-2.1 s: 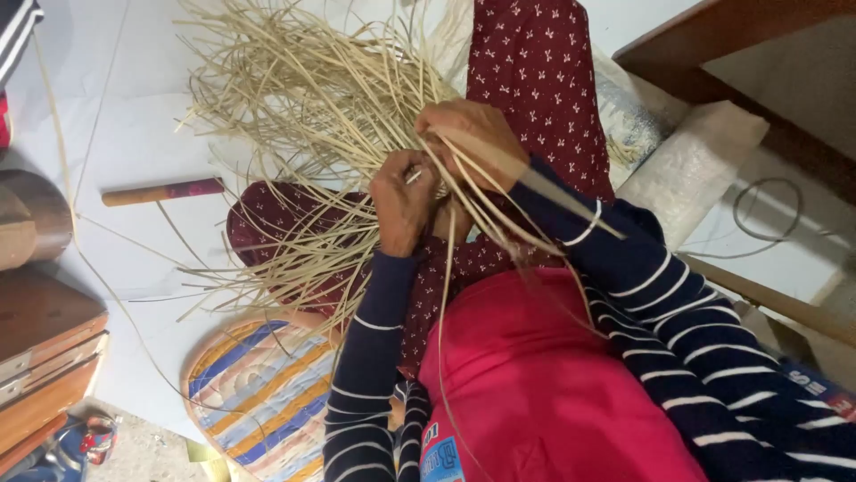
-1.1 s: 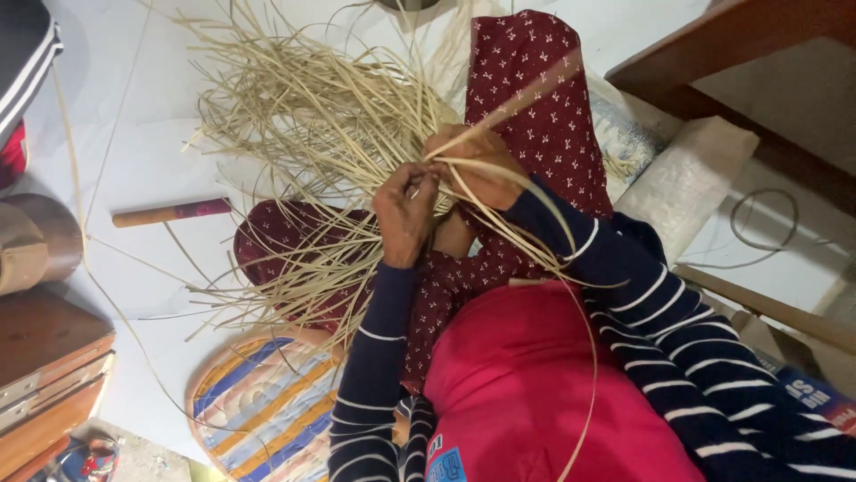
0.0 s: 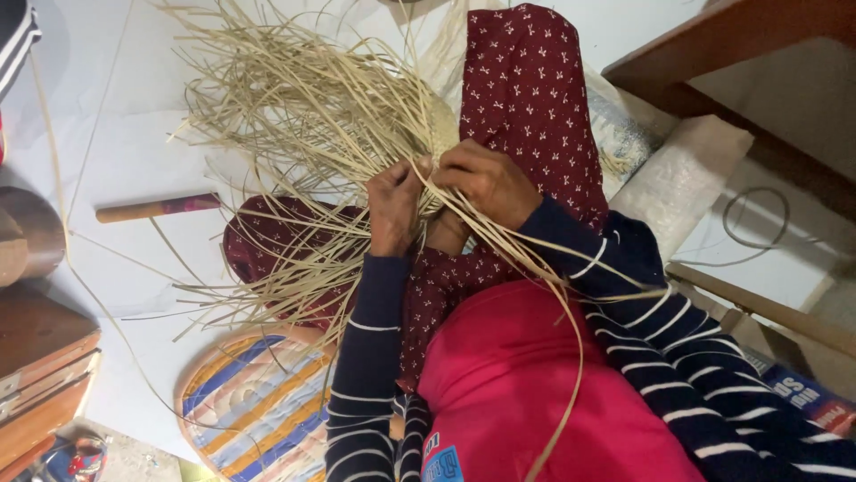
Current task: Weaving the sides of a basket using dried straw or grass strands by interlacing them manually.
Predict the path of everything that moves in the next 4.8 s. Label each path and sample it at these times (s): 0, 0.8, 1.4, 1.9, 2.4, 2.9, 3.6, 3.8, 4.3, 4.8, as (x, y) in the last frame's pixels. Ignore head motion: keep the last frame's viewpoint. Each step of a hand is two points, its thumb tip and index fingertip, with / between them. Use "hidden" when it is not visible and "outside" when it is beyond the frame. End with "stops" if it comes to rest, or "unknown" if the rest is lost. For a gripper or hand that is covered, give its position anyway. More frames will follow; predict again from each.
left hand: (429, 161)/(431, 178) (415, 165)/(416, 179) (421, 144)/(409, 179) (437, 156)/(422, 178) (435, 156)/(427, 174) (453, 149)/(439, 147) (454, 145)/(439, 136) (448, 148)/(433, 139) (444, 148)/(436, 156) (444, 146)/(418, 146)
right hand: (441, 186)/(444, 182) (432, 165)/(440, 163) (663, 210)/(648, 228) (464, 141)/(438, 123) (480, 110)/(479, 105) (456, 157)/(430, 144) (455, 151)/(438, 135) (450, 145)/(441, 137) (458, 147)/(442, 142) (444, 149)/(446, 142)

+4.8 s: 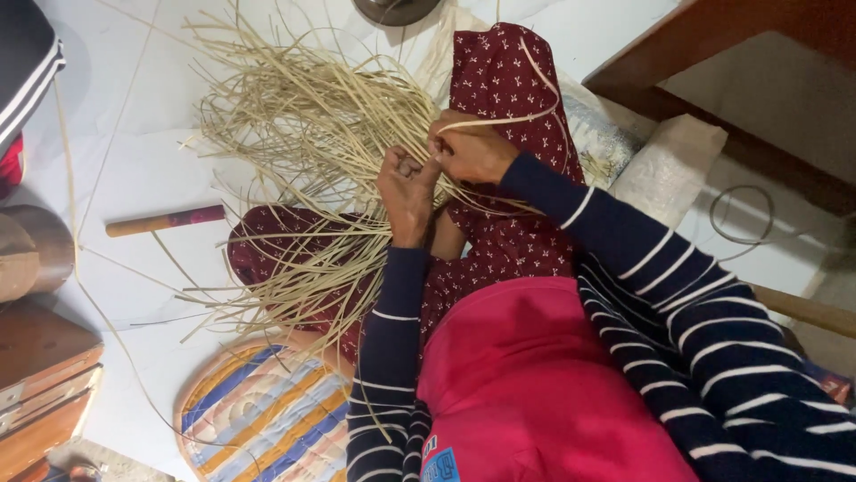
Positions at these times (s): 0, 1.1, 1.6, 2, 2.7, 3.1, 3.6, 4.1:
left hand: (439, 155)/(415, 155) (418, 150)/(424, 163) (405, 161)/(402, 155) (429, 153)/(418, 157) (421, 172)/(418, 169) (424, 178)/(424, 185) (423, 178)/(422, 190) (422, 183)/(425, 183)
right hand: (440, 158)/(442, 152) (335, 135)/(269, 127) (442, 183)/(458, 161) (439, 184)/(453, 163) (440, 204)/(462, 183) (459, 153)/(441, 155) (431, 172)/(430, 176) (431, 177)/(433, 176)

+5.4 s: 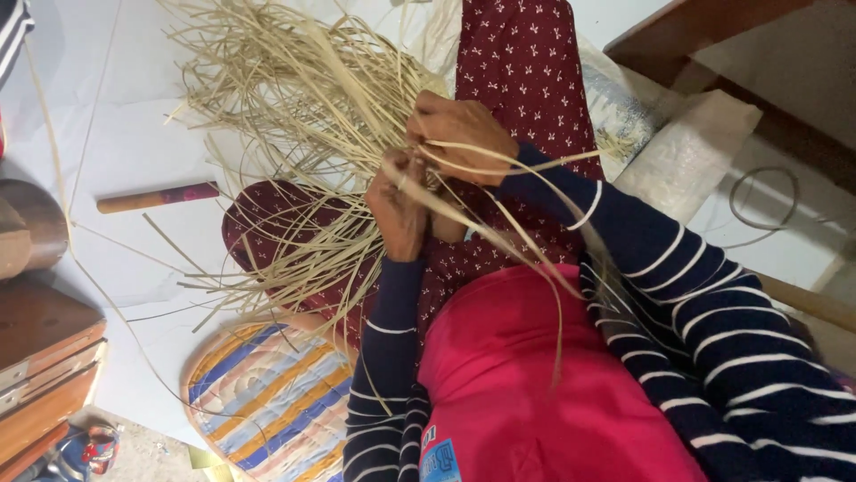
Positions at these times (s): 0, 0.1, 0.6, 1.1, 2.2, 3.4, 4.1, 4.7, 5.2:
left hand: (408, 164)/(419, 162) (421, 155)/(426, 163) (427, 166)/(430, 170) (413, 154)/(415, 176) (422, 157)/(421, 180) (418, 151)/(411, 178) (433, 136)/(430, 152) (441, 132)/(433, 135) (435, 136)/(432, 119)
right hand: (418, 143)/(423, 140) (422, 158)/(426, 155) (404, 138)/(415, 141) (429, 174)/(428, 168) (436, 183)/(432, 171) (443, 204)/(453, 203) (462, 124)/(438, 121) (457, 138)/(430, 126) (444, 125)/(422, 119)

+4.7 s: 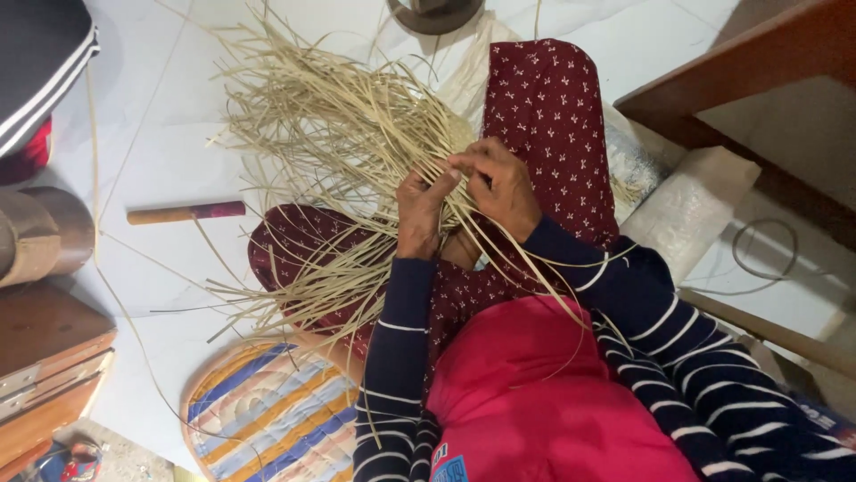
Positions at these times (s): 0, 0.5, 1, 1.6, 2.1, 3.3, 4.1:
left hand: (463, 165)/(455, 167) (455, 169)/(452, 154) (459, 164)/(440, 154) (447, 162)/(439, 189) (476, 203)/(473, 209) (437, 187)/(436, 192) (444, 191)/(439, 203)
right hand: (475, 173)/(451, 160) (465, 159)/(446, 152) (469, 162)/(463, 154) (462, 163)/(470, 130) (468, 204)/(470, 168) (448, 217)/(470, 202) (448, 188)/(450, 181)

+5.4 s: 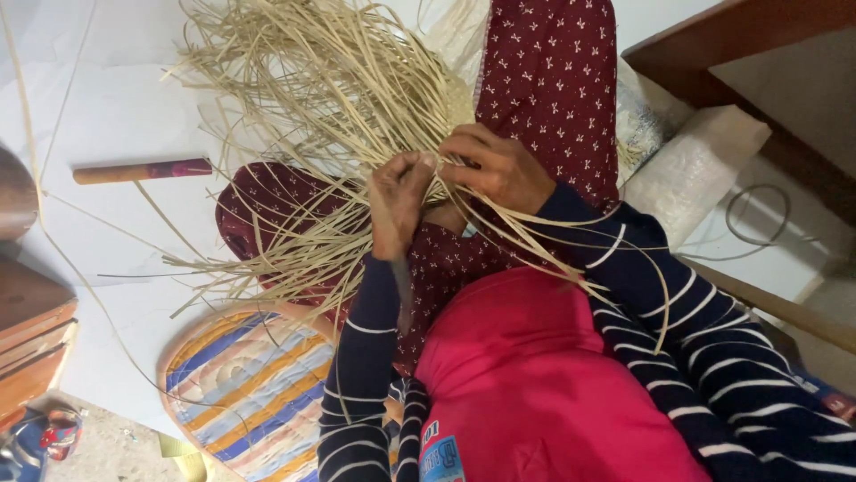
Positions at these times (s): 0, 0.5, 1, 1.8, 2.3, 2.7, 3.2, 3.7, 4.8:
left hand: (431, 161)/(437, 169) (431, 159)/(433, 167) (437, 160)/(435, 170) (422, 153)/(420, 178) (429, 155)/(428, 167) (425, 149)/(426, 173) (436, 161)/(433, 148) (429, 154)/(433, 163) (424, 129)/(414, 156)
right hand: (451, 170)/(445, 166) (427, 156)/(436, 162) (433, 145)/(439, 145) (448, 166)/(447, 167) (430, 132)/(429, 136) (450, 167)/(451, 169) (437, 140)/(440, 139) (449, 162)/(453, 165) (453, 224)/(435, 228)

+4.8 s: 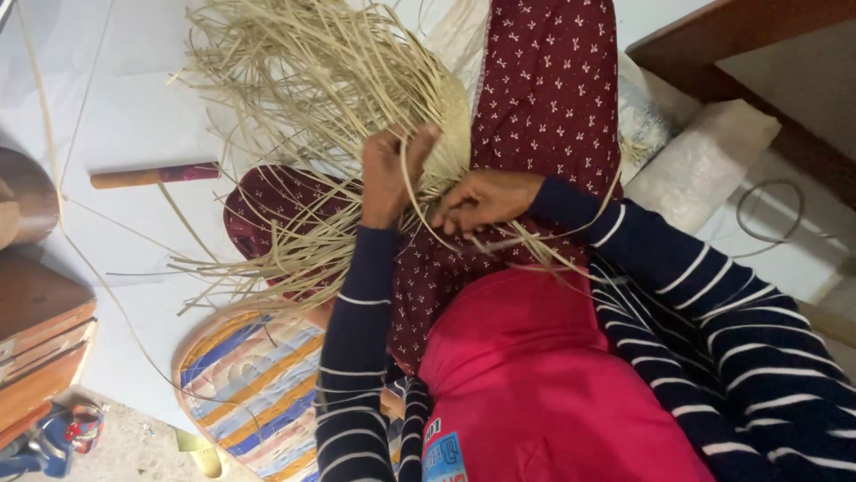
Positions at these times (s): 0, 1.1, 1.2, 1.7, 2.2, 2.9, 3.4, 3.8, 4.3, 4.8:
left hand: (430, 129)/(421, 156) (446, 130)/(434, 159) (447, 130)/(432, 160) (454, 124)/(444, 125) (458, 135)/(443, 153) (431, 155)/(422, 162) (425, 145)/(417, 158) (427, 151)/(424, 150) (431, 159)/(431, 158) (433, 155)/(435, 157)
right hand: (460, 223)/(443, 227) (472, 225)/(459, 228) (472, 225)/(458, 230) (472, 129)/(449, 114) (464, 110)/(471, 110) (440, 157)/(469, 122) (439, 157)/(469, 122) (441, 162)/(470, 125) (447, 171)/(465, 162) (443, 170)/(459, 164)

